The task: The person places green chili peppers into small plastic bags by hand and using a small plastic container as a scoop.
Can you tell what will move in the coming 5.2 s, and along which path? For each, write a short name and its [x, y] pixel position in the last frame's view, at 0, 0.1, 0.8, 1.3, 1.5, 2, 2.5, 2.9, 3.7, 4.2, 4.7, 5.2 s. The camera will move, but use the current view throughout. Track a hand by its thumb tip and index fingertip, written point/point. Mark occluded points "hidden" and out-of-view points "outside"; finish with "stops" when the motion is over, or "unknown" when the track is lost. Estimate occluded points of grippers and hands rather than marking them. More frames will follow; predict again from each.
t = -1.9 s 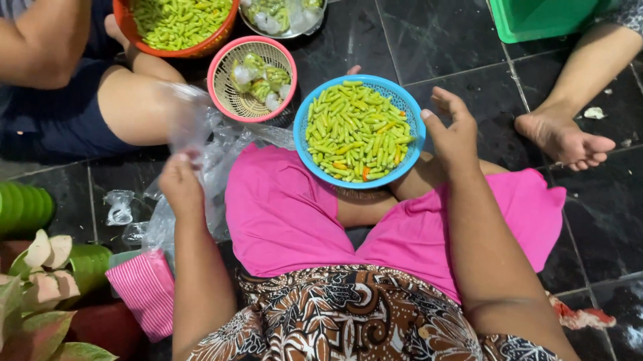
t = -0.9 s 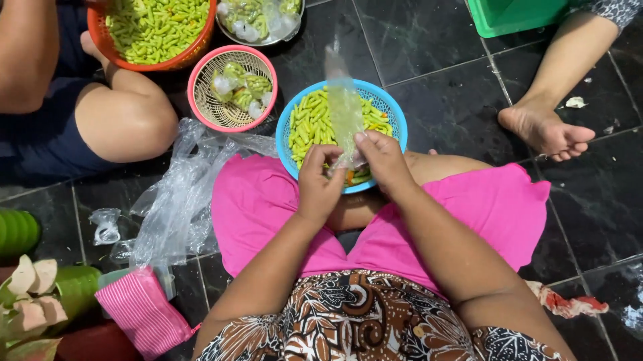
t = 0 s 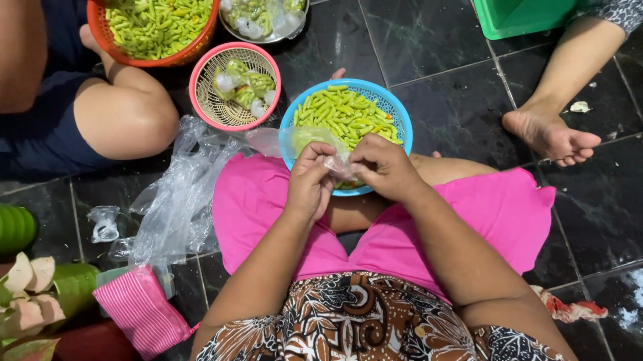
small clear plastic bag: [301, 143] [306, 144] [342, 140] [322, 138] [333, 136] [357, 121] [357, 121] [348, 124] [361, 144] [301, 66] [323, 111] [316, 104]
left hand: [332, 156]/[330, 149] [333, 158]/[330, 149] [329, 157]/[335, 170] [321, 151]/[328, 155] [330, 157]/[332, 150] [345, 157]/[344, 152] [342, 159]/[344, 149] [350, 158]/[346, 152] [371, 165]/[359, 116] [332, 94]/[297, 48] [340, 128]/[322, 90] [337, 122]/[316, 80]
right hand: [351, 166]/[349, 161] [351, 171]/[351, 169] [373, 149]/[367, 156] [357, 161]/[359, 155] [368, 149]/[370, 151] [361, 152]/[364, 154] [357, 156]/[369, 138] [365, 153]/[367, 143] [385, 162]/[368, 144] [377, 110]/[370, 91] [345, 174]/[347, 150] [358, 155]/[355, 145]

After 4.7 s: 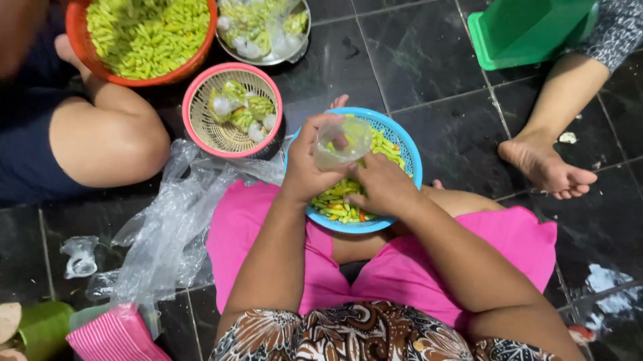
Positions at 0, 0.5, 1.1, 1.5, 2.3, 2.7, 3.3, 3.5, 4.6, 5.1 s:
small clear plastic bag: [342, 143] [333, 135] [351, 139] [356, 147] [339, 130] [352, 122] [350, 123] [357, 122] [373, 149] [336, 122]
handful of green chili peppers: hidden hidden [408, 128] [369, 141] hidden hidden hidden hidden hidden hidden
handful of green chili peppers: hidden hidden hidden hidden hidden hidden [382, 171] [408, 155] [380, 143] hidden
left hand: [359, 162]/[341, 121] [356, 155]/[334, 110] [365, 159]/[349, 120] [373, 161]/[359, 120] [361, 158]/[338, 103] [346, 153]/[343, 115] [354, 153]/[358, 135] [355, 156]/[361, 137] [359, 171]/[368, 141] [348, 142]/[342, 126]
right hand: [350, 200]/[351, 173] [368, 183]/[365, 172] [399, 151]/[400, 132] [383, 145]/[371, 139] [368, 193]/[369, 160] [365, 203]/[358, 169] [389, 184]/[386, 158] [416, 173]/[411, 140] [388, 136]/[374, 122] [362, 198]/[359, 171]

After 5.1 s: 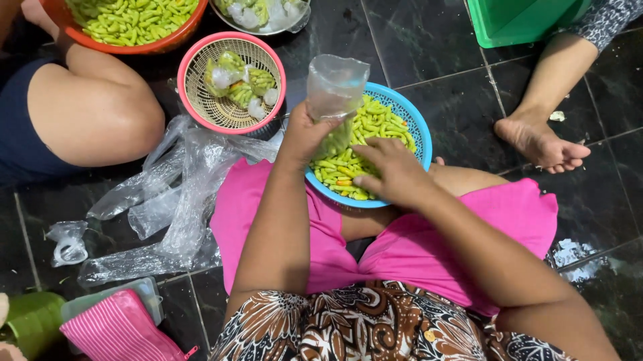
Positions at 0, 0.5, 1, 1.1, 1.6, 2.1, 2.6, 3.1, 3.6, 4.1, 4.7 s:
small clear plastic bag: [334, 100] [333, 103] [341, 101] [345, 103] [351, 111] [357, 114] [360, 113] [338, 95] [333, 98] [344, 100] [363, 112]
handful of green chili peppers: hidden hidden [395, 149] [409, 129] [382, 91] [376, 103] [373, 104] hidden hidden hidden hidden
handful of green chili peppers: hidden hidden hidden hidden hidden hidden hidden hidden hidden [390, 144] [406, 132]
left hand: [346, 121]/[339, 104] [349, 131]/[338, 109] [355, 135]/[347, 110] [358, 135]/[350, 110] [354, 143]/[356, 112] [359, 143]/[364, 104] [357, 143]/[363, 111] [344, 113]/[341, 100] [341, 117]/[331, 100] [351, 131]/[344, 103] [368, 138]/[367, 96]
right hand: [359, 179]/[354, 152] [355, 191]/[355, 179] [390, 163]/[383, 147] [401, 149]/[395, 127] [380, 107]/[366, 89] [375, 90]/[363, 84] [396, 88]/[375, 85] [364, 169]/[357, 145] [346, 188]/[347, 160] [379, 157]/[375, 146] [398, 147]/[385, 124]

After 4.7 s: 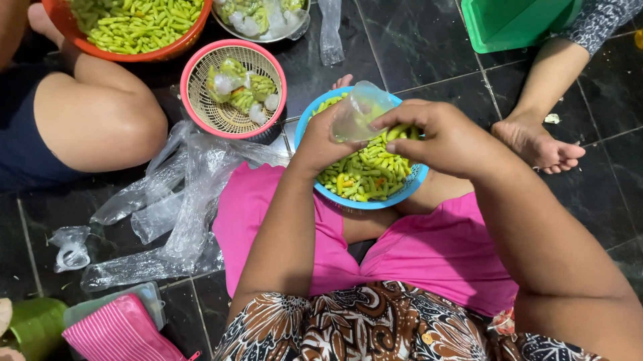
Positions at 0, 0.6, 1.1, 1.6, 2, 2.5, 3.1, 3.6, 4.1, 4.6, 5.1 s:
small clear plastic bag: [360, 115] [365, 127] [372, 126] [363, 114] [361, 114] [348, 112] [376, 99] [410, 174] [393, 146] [365, 109] [368, 138]
handful of green chili peppers: [402, 133] [380, 114] hidden hidden hidden hidden hidden hidden hidden hidden hidden
left hand: [366, 140]/[363, 100] [363, 151]/[364, 117] [363, 146]/[365, 120] [366, 139]/[362, 108] [364, 144]/[362, 99] [355, 136]/[346, 99] [368, 134]/[370, 119] [405, 190]/[405, 189] [385, 165]/[377, 164] [345, 104]/[350, 108] [355, 130]/[359, 120]
right hand: [395, 148]/[381, 127] [378, 106]/[367, 95] [412, 94]/[400, 86] [403, 130]/[399, 84] [418, 67]/[411, 37] [364, 151]/[368, 84] [370, 148]/[370, 104] [496, 91]/[487, 101] [470, 90]/[455, 110] [351, 175]/[353, 172] [377, 154]/[399, 127]

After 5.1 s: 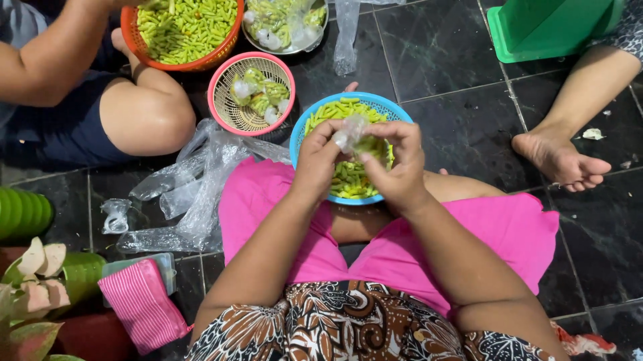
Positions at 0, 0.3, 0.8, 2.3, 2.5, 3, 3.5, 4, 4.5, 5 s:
small clear plastic bag: [360, 142] [360, 145] [364, 165] [251, 113] stops
small clear plastic bag: hidden hidden hidden [182, 110] [232, 106] [336, 99] [335, 123] [337, 124] [316, 127] [347, 121]
left hand: [346, 134]/[352, 126] [355, 139]/[356, 135] [363, 166]/[362, 174] [175, 126]/[182, 124] [224, 121]/[230, 106] [354, 152]/[334, 131] [340, 148]/[343, 150] [370, 176]/[345, 151] [328, 150]/[335, 152] [358, 171]/[355, 178]
right hand: [359, 154]/[378, 132] [353, 148]/[368, 146] [366, 154]/[369, 153] [361, 150]/[353, 136] [364, 152]/[338, 138] [364, 147]/[365, 131] [361, 146]/[375, 140] [366, 150]/[378, 148] [360, 156]/[358, 148] [368, 162]/[371, 166]

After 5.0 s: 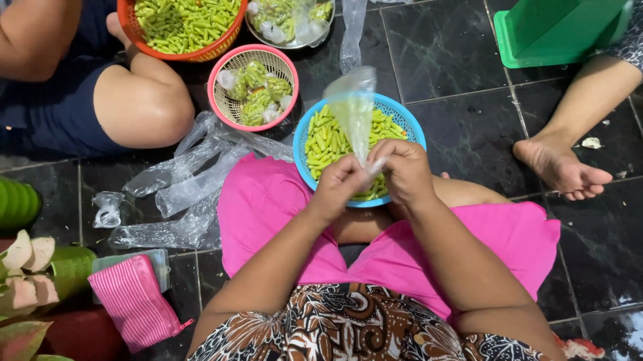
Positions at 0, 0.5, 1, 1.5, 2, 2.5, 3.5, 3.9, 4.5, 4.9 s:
small clear plastic bag: [355, 118] [359, 126] [363, 147] [333, 140] [342, 144] [357, 132] [365, 152] [337, 100] [308, 113] [305, 106]
left hand: [364, 170]/[360, 177] [331, 148]/[340, 165] [352, 161]/[349, 176] [314, 142]/[324, 147] [354, 165]/[343, 142] [336, 159]/[336, 127] [388, 179]/[367, 106] [356, 118]/[322, 66] [336, 113]/[290, 77] [337, 116]/[300, 73]
right hand: [374, 162]/[377, 166] [373, 168]/[370, 169] [381, 180]/[384, 186] [364, 167]/[362, 134] [373, 152]/[375, 153] [369, 153]/[373, 158] [382, 150]/[387, 156] [364, 170]/[367, 141] [322, 180]/[333, 145] [351, 185]/[360, 173]

